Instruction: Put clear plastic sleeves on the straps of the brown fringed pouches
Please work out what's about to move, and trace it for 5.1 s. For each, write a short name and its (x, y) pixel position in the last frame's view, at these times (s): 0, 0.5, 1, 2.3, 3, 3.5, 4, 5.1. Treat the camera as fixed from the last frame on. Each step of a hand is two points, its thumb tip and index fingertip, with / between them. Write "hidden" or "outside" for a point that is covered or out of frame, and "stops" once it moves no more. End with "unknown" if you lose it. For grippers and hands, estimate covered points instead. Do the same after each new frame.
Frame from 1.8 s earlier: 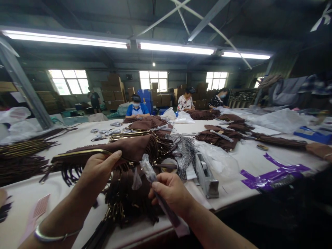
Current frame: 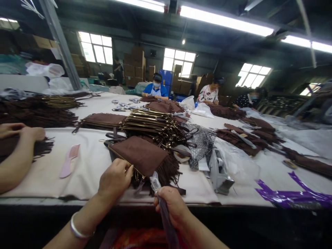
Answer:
clear plastic sleeve: (164, 211) (166, 217) (164, 213) (158, 217) (152, 207) (139, 217) (130, 200) (134, 193)
left hand: (134, 167)/(131, 171) (151, 179)/(150, 183) (145, 171)/(145, 175) (148, 165)/(146, 176) (152, 195)/(159, 199) (140, 202)/(145, 206) (130, 209)/(130, 219) (135, 195)/(136, 206)
right hand: (158, 191)/(156, 196) (155, 193)/(155, 203) (157, 193)/(154, 201) (153, 203)/(152, 212) (148, 208)/(150, 224) unknown

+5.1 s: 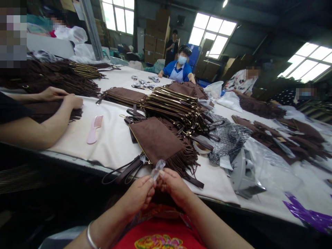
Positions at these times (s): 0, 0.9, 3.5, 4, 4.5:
brown fringed pouch: (158, 140) (158, 136) (206, 101) stops
clear plastic sleeve: (155, 174) (149, 192) hidden hidden hidden
left hand: (157, 177)/(156, 186) (147, 193)/(152, 204) (214, 107)/(210, 106) (155, 121)/(154, 123) (161, 137)/(161, 138)
right hand: (158, 173)/(156, 179) (159, 160)/(158, 165) unknown

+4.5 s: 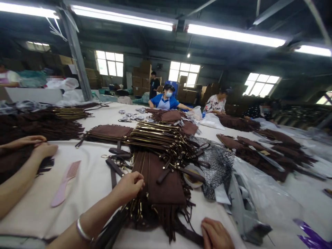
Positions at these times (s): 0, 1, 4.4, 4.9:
clear plastic sleeve: hidden hidden outside (170, 247)
left hand: (145, 181)/(145, 183) (167, 223)/(166, 232) unknown

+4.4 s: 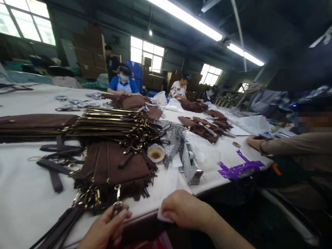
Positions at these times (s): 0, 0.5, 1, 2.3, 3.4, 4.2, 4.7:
clear plastic sleeve: (164, 214) (125, 217) (139, 228) (136, 243) outside (130, 233) (123, 227)
right hand: (168, 209)/(164, 213) (134, 196)/(132, 201) (138, 215)/(136, 222) (138, 240)/(134, 247) outside (121, 196)/(119, 206) (116, 184)/(118, 194)

